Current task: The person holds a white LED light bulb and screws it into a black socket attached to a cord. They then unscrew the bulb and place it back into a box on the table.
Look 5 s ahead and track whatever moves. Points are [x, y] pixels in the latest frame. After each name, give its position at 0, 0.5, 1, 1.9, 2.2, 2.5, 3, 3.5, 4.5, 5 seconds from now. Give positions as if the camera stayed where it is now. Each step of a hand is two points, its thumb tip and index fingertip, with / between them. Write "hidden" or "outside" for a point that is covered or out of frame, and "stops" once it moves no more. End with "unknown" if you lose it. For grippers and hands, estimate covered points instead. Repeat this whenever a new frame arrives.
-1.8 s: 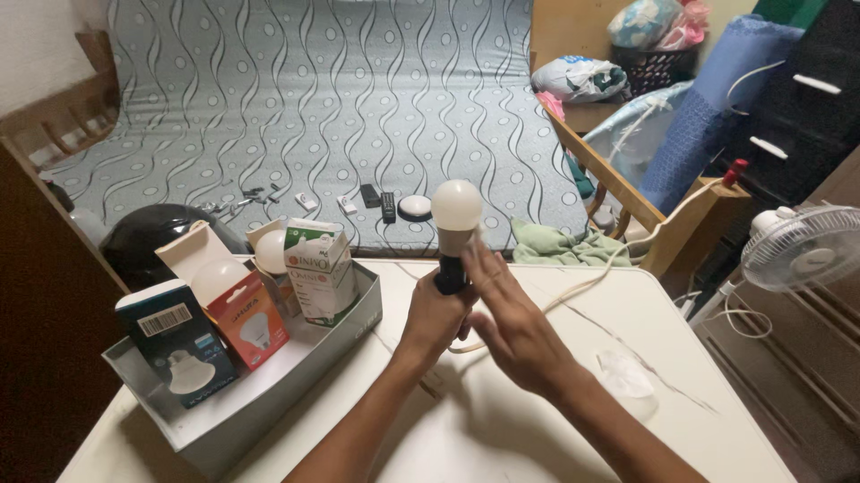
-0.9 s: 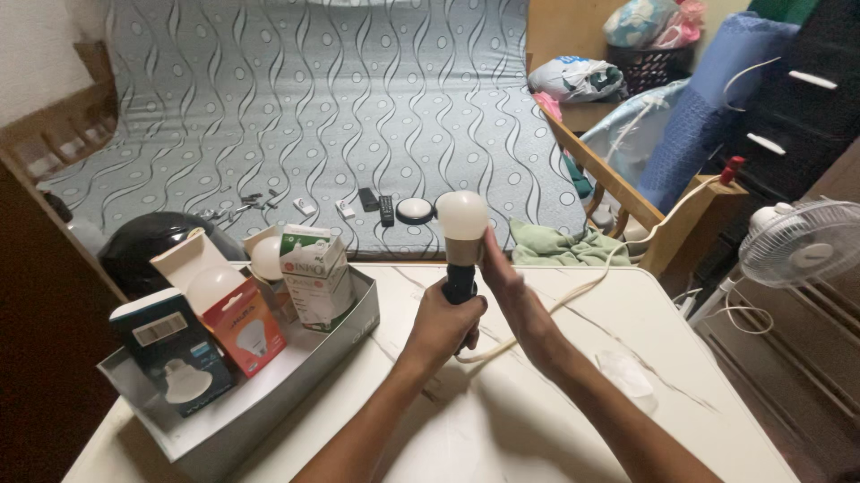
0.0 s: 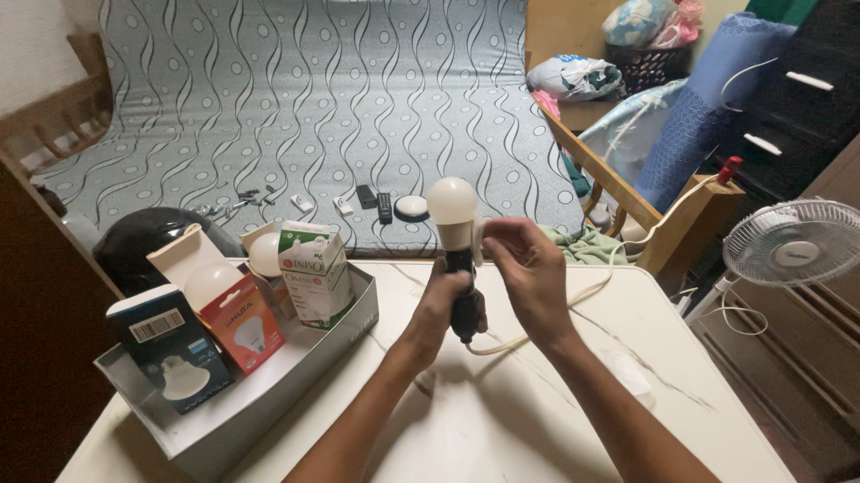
white LED light bulb: [453, 208] [458, 209] [417, 207] [404, 205] [402, 205] [418, 218] [439, 222] [428, 224] [414, 219] [429, 213]
black bulb socket with cord: [464, 298] [483, 292] [465, 276] [468, 267] [464, 266] [474, 272] [478, 283] stops
small white wipe: [480, 241] [479, 207] [469, 250] [468, 244] [474, 258] [470, 252] [466, 228] [458, 218] [435, 223] [448, 219]
left hand: [465, 273]/[471, 271] [461, 261]/[478, 258] [450, 252]/[451, 239] [436, 245]/[440, 228] [438, 245]/[444, 231] [454, 255]/[463, 244] [459, 264]/[462, 244] [469, 271]/[442, 232] [461, 266]/[442, 226] [456, 262]/[448, 227]
right hand: [490, 244]/[490, 228] [481, 226]/[478, 226] [477, 252]/[475, 244] [478, 257]/[476, 253] [486, 262]/[484, 260] [478, 249]/[477, 243] [468, 234]/[469, 229] [460, 225]/[466, 219] [441, 230]/[448, 222] [449, 221]/[456, 211]

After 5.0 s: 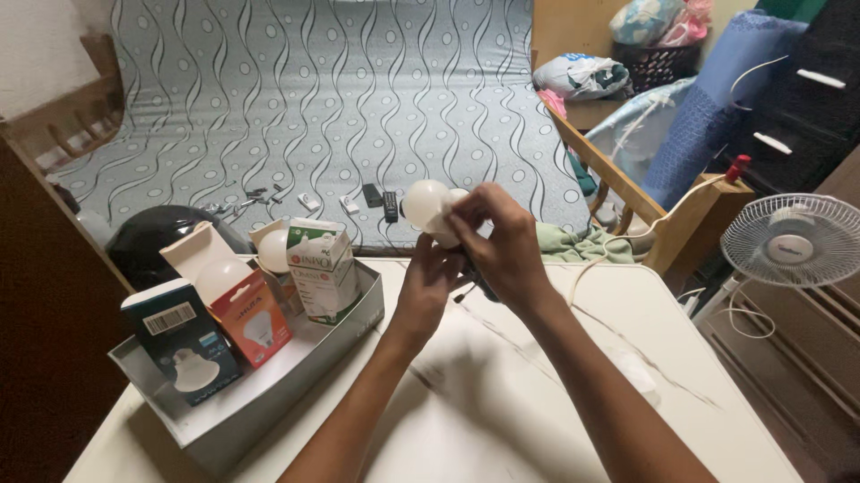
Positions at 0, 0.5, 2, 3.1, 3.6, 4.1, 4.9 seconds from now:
black bulb socket with cord: [478, 282] [474, 283] [459, 289] [450, 288] [453, 292] [450, 291] [483, 281]
small white wipe: [449, 215] [434, 205] [441, 217] [430, 215] [437, 232] [439, 244] [459, 209]
left hand: [457, 257]/[448, 223] [463, 260]/[439, 228] [466, 262]/[432, 230] [458, 260]/[425, 230] [459, 261]/[428, 229] [465, 260]/[433, 228] [473, 264]/[456, 240]
right hand: [449, 217]/[457, 207] [442, 213]/[454, 209] [440, 223]/[452, 222] [435, 219]/[447, 225] [437, 222]/[451, 227] [444, 233]/[455, 238] [463, 223]/[461, 214]

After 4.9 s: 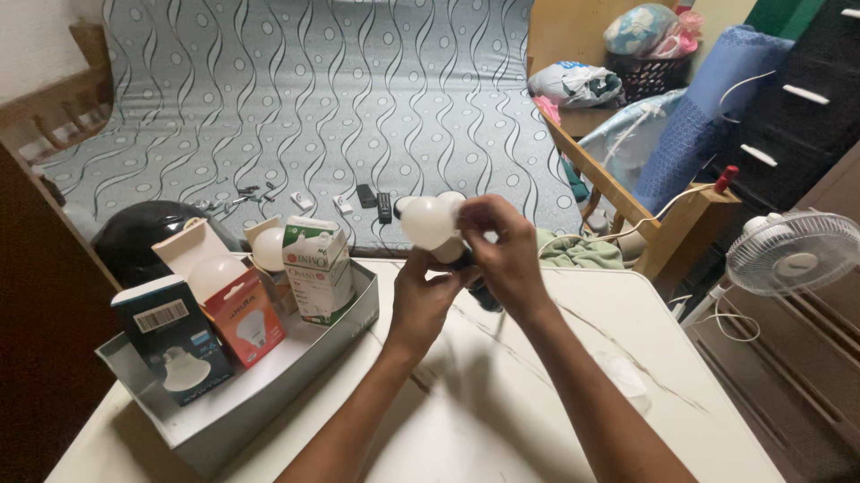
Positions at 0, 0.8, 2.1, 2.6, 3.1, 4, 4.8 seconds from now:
black bulb socket with cord: [480, 287] [461, 275] hidden [493, 287] [486, 287] [486, 292] [481, 287]
small white wipe: [458, 215] [446, 227] [428, 207] [452, 211] [450, 231] stops
right hand: [461, 229]/[460, 220] [443, 233]/[444, 219] [430, 221]/[434, 209] [468, 208]/[465, 206] [447, 230]/[450, 221] stops

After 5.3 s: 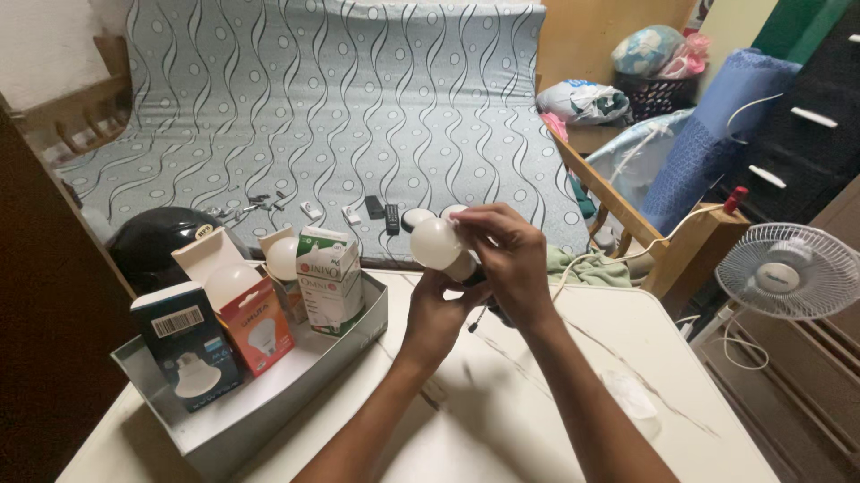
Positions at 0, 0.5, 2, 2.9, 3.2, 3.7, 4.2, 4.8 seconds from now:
white LED light bulb: [438, 247] [420, 232] [428, 251] [453, 253] [456, 252] [458, 258] [468, 261] [476, 268]
black bulb socket with cord: [489, 298] [464, 285] [465, 299] [467, 294] [467, 292] hidden hidden hidden
small white wipe: [454, 219] [444, 249] [459, 253] [416, 248] [438, 223] [451, 232] [455, 237] [471, 250]
left hand: [485, 290]/[470, 273] [472, 278]/[459, 257] [466, 277]/[460, 251] [469, 269]/[456, 258] [478, 276]/[462, 252] [482, 280]/[464, 248] [486, 285]/[468, 251] [486, 292]/[475, 259]
right hand: [458, 242]/[448, 224] [449, 249]/[450, 236] [455, 250]/[452, 248] [429, 248]/[429, 238] [451, 217]/[443, 222] [459, 233]/[457, 228] [468, 238]/[462, 236] [498, 246]/[488, 247]

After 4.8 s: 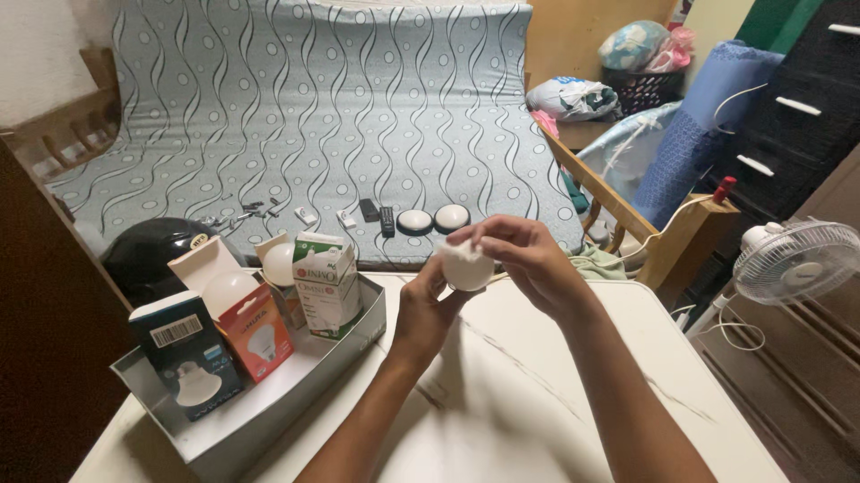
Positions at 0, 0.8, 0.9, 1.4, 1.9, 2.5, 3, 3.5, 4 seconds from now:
white LED light bulb: [468, 267] [431, 265] [436, 272] [455, 302] [454, 295] [464, 300] [470, 303] [470, 305] [458, 304]
black bulb socket with cord: hidden [487, 293] [493, 296] [505, 307] [511, 309] [517, 310] [519, 312] stops
left hand: [478, 290]/[466, 258] [461, 281]/[448, 255] [463, 289]/[434, 248] [465, 321]/[457, 283] [474, 293]/[445, 279] [480, 326]/[473, 272] [483, 329]/[487, 269] [482, 337]/[483, 260] [469, 293]/[435, 294]
right hand: [487, 245]/[477, 246] [479, 314]/[486, 288] [488, 319]/[495, 289] [505, 324]/[503, 295] [503, 330]/[509, 294] [517, 335]/[515, 295] [516, 335]/[518, 302] [513, 339]/[514, 305] [511, 344]/[509, 304]

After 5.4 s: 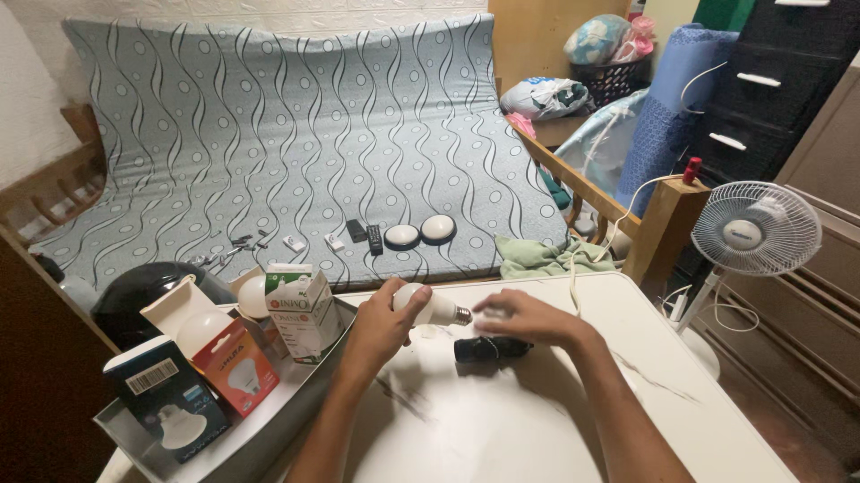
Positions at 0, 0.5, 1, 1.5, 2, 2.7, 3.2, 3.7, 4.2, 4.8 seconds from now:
white LED light bulb: [425, 306] [422, 294] [447, 291] [342, 277] [231, 296] [122, 337] [136, 367] hidden hidden hidden
small white wipe: [481, 319] [462, 286] [485, 295] [393, 263] hidden hidden hidden hidden [310, 280] [350, 313]
dark blue bulb box: [167, 402] [167, 402] [167, 402] [167, 402] [167, 402] [159, 420] [159, 421] [160, 418] [166, 408] [144, 408]
left hand: [430, 288]/[412, 293] [421, 283]/[415, 287] [450, 315]/[445, 267] [358, 295]/[329, 252] [164, 318]/[99, 303] [144, 417]/[128, 399] [132, 425]/[113, 406] [129, 422]/[102, 406] [150, 378]/[128, 361] [335, 325]/[332, 315]
right hand: [481, 332]/[476, 312] [467, 291]/[455, 277] [474, 277]/[466, 290] [376, 300]/[365, 241] [218, 325]/[220, 262] [118, 371]/[87, 312] [141, 391]/[109, 355] [135, 364]/[69, 352] [311, 293]/[301, 269] [351, 310]/[345, 305]

